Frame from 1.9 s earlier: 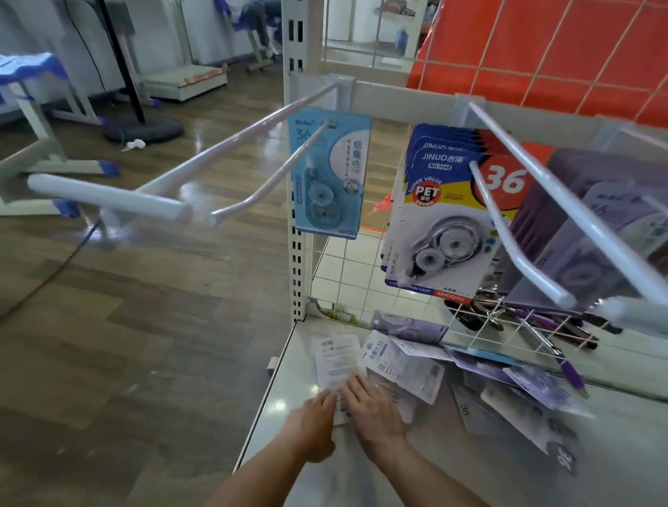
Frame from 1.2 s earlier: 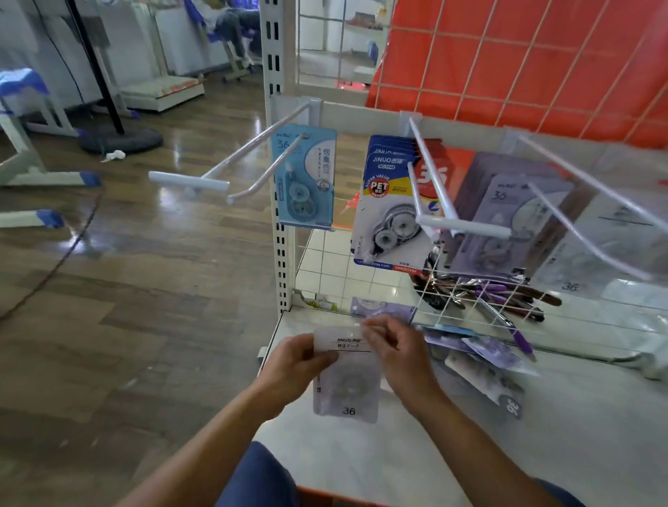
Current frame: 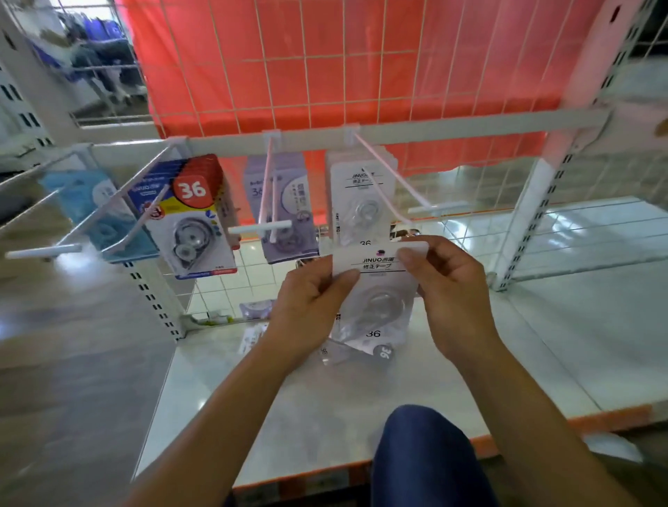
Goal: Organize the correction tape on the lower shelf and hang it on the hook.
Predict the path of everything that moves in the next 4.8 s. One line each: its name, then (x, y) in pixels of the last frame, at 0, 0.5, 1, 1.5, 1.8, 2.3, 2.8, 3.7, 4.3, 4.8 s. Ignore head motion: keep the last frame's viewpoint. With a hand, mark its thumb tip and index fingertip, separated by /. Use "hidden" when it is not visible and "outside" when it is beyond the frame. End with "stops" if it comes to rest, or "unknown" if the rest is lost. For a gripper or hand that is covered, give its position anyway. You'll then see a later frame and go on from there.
white correction tape pack: (374, 295) (411, 268) (386, 253) (360, 205) (367, 203) stops
blue and red correction tape pack: (365, 345) (365, 345) (365, 345) (365, 345) (365, 345) (359, 335) (349, 346) (242, 300) (136, 315) (152, 297)
left hand: (356, 268)/(371, 263) (395, 243)/(416, 242) (364, 224)/(371, 233) (346, 206)/(345, 229) (332, 316)/(332, 322) (350, 364)/(355, 328) (343, 351)/(344, 341) (208, 284)/(225, 288) (68, 281)/(96, 268) (94, 261)/(113, 254)
right hand: (400, 251)/(397, 243) (435, 225)/(436, 216) (404, 204)/(405, 199) (381, 197)/(385, 202) (374, 313)/(378, 313) (377, 349)/(368, 330) (350, 318)/(353, 319) (260, 257)/(254, 254) (150, 261)/(138, 259) (166, 246)/(154, 244)

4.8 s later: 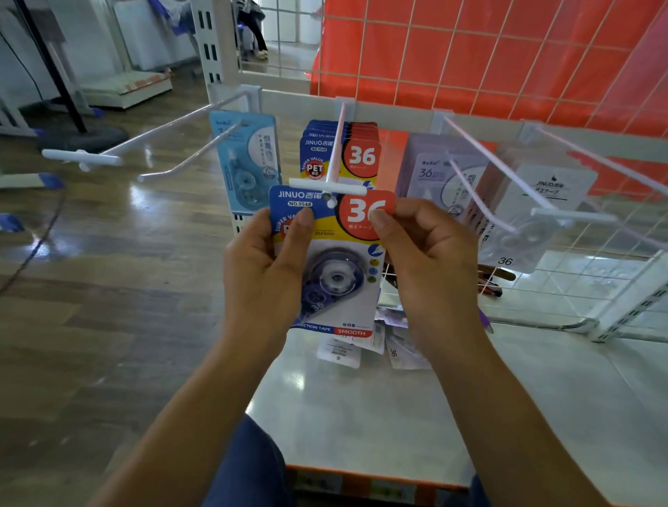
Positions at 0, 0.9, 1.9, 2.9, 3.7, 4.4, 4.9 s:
blue and red correction tape pack: (332, 261) (334, 195) stops
purple correction tape pack: (346, 328) (346, 328) (360, 332) (475, 295) (481, 265) (435, 202) (442, 204)
left hand: (306, 209)/(314, 206) (313, 288)/(314, 291) (342, 334)/(318, 300) (455, 276)/(465, 264) (451, 229)/(462, 238) (401, 240)/(397, 254) (337, 345)/(349, 314)
right hand: (372, 210)/(371, 206) (371, 301)/(368, 303) (387, 357)/(374, 351) (496, 268)/(494, 259) (501, 235)/(496, 235) (436, 246)/(438, 248) (362, 365)/(353, 337)

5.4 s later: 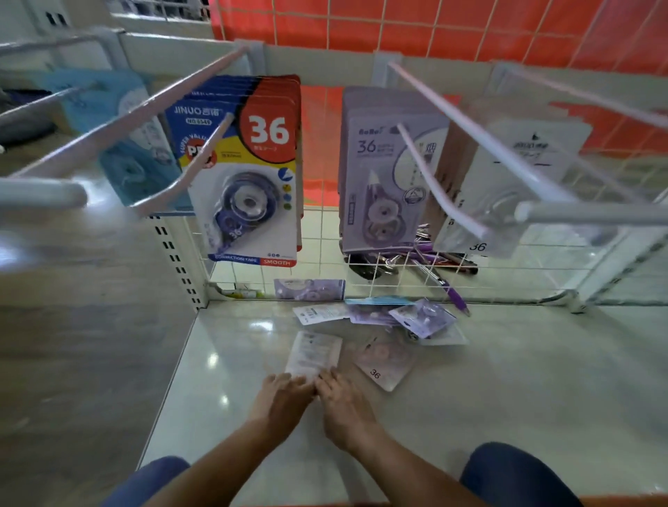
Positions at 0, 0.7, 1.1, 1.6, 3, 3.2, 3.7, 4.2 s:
white correction tape pack: (313, 359) (387, 376) (455, 364) outside (576, 198) stops
white correction tape pack: (386, 362) (386, 362) (386, 362) (386, 362) (386, 362) (387, 360) (378, 391) (366, 400)
left hand: (308, 418)/(317, 403) (363, 338)/(368, 328) (408, 316)/(421, 299) (646, 300)/outside (412, 304)/(414, 293) (381, 387)/(386, 350) (357, 423)/(374, 396) (350, 421)/(321, 395)
right hand: (330, 399)/(314, 368) (407, 329)/(400, 331) (474, 307)/(479, 293) outside (465, 307)/(462, 308) (403, 388)/(394, 349) (384, 410)/(379, 357) (363, 414)/(385, 379)

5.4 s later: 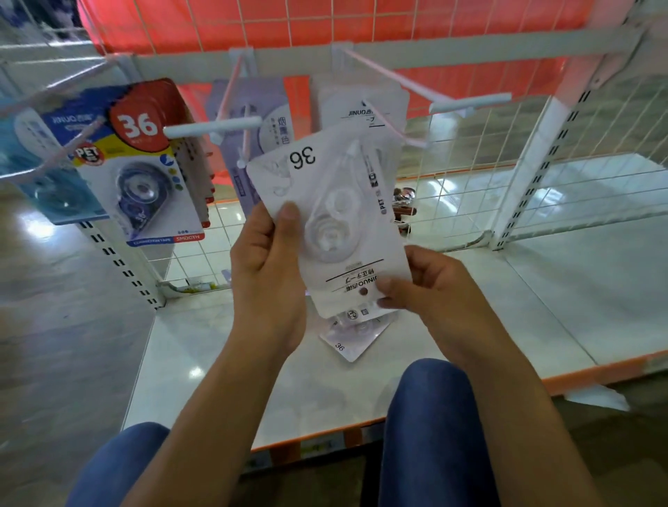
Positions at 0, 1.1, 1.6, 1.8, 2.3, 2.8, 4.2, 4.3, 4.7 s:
white correction tape pack: (334, 217) (367, 253) (410, 219) (417, 220) (355, 170) (358, 209) (400, 238) (402, 237) (393, 224)
left hand: (295, 205)/(311, 190) (333, 217)/(343, 205) (379, 164)/(366, 179) (390, 157)/(381, 169) (341, 114)/(326, 149) (340, 173)/(335, 193) (415, 160)/(425, 140) (417, 160)/(438, 142) (417, 145)/(429, 129)
right hand: (375, 278)/(369, 256) (403, 188)/(406, 179) (452, 145)/(457, 133) (456, 144)/(462, 132) (395, 106)/(393, 108) (389, 154)/(395, 157) (413, 173)/(423, 168) (423, 173)/(429, 165) (442, 157)/(442, 145)

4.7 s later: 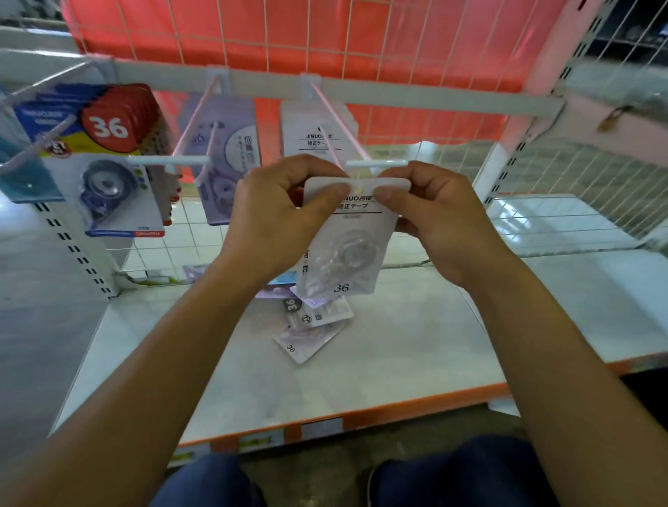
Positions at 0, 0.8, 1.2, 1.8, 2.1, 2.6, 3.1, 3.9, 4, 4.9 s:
white correction tape pack: (350, 238) (326, 180) (326, 170) (328, 161) stops
white correction tape pack: (309, 340) (309, 340) (309, 340) (309, 340) (306, 338) (322, 376) (297, 374) (320, 301) (328, 288) (350, 239)
left hand: (350, 183)/(354, 176) (310, 126)/(302, 125) (311, 160)/(285, 122) (307, 332)/(301, 308) (300, 365)/(298, 342) (289, 386)/(302, 383) (308, 354)/(281, 309) (304, 266)/(317, 257) (310, 252)/(326, 247) (326, 194)/(339, 192)
right hand: (373, 194)/(371, 185) (339, 139)/(348, 136) (340, 144)/(352, 153) (332, 324)/(327, 315) (320, 368)/(300, 345) (322, 395)/(312, 347) (308, 361)/(283, 330) (334, 253)/(326, 246) (343, 237)/(335, 225) (372, 192)/(364, 184)

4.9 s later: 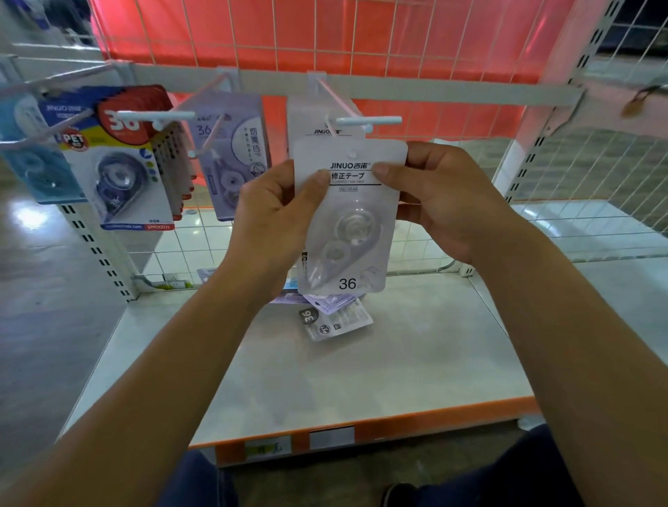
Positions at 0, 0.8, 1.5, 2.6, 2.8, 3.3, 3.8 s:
white correction tape pack: (349, 215) (323, 173) (324, 186) stops
blue and red correction tape pack: (336, 319) (336, 319) (337, 322) (341, 339) (336, 339) (337, 300) (327, 240)
left hand: (324, 170)/(337, 167) (306, 133)/(294, 156) (316, 306)/(310, 301) (318, 349)/(330, 341) (319, 339)/(331, 339) (307, 290)/(306, 283) (267, 247)/(272, 244)
right hand: (372, 169)/(364, 160) (344, 136)/(355, 146) (349, 324)/(351, 317) (357, 332)/(365, 319) (346, 314)/(349, 314) (372, 253)/(374, 258) (382, 274)/(380, 260)

